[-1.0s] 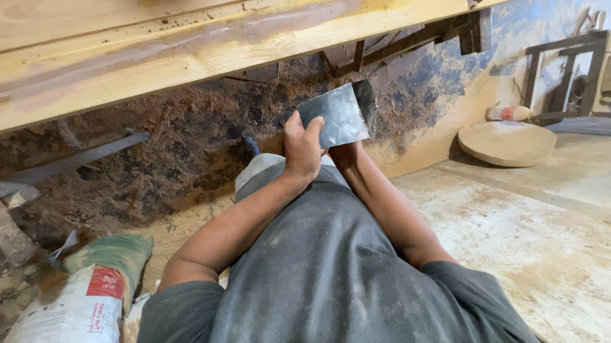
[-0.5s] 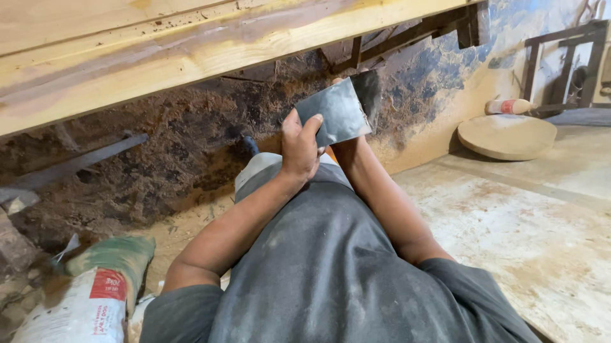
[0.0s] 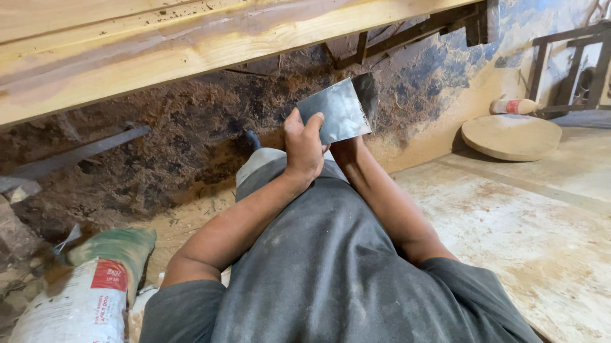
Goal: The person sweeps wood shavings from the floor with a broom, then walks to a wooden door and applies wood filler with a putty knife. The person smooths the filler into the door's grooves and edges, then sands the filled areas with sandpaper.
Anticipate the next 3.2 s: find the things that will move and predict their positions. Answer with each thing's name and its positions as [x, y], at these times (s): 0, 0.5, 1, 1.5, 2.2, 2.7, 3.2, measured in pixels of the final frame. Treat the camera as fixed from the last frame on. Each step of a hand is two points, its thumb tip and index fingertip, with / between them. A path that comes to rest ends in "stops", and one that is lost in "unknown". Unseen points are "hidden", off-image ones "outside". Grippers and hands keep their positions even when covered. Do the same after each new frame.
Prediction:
light gray metal scraper: [335, 112] [326, 101] [307, 84] [260, 56] [256, 65] [291, 110] [312, 98]
dark metal scraper: [366, 96] [348, 133] [349, 113] [332, 113] [319, 104] [308, 72] [284, 94]
left hand: [320, 113]/[319, 109] [312, 107]/[311, 103] [292, 90]/[295, 84] [253, 67]/[254, 63] [262, 84]/[263, 74] [274, 101]/[281, 95] [275, 99]/[288, 96]
right hand: [343, 98]/[327, 101] [346, 92]/[325, 93] [359, 78]/[347, 98] [337, 91]/[347, 93] [332, 94]/[327, 90] [321, 102]/[312, 81] [310, 114]/[327, 94]

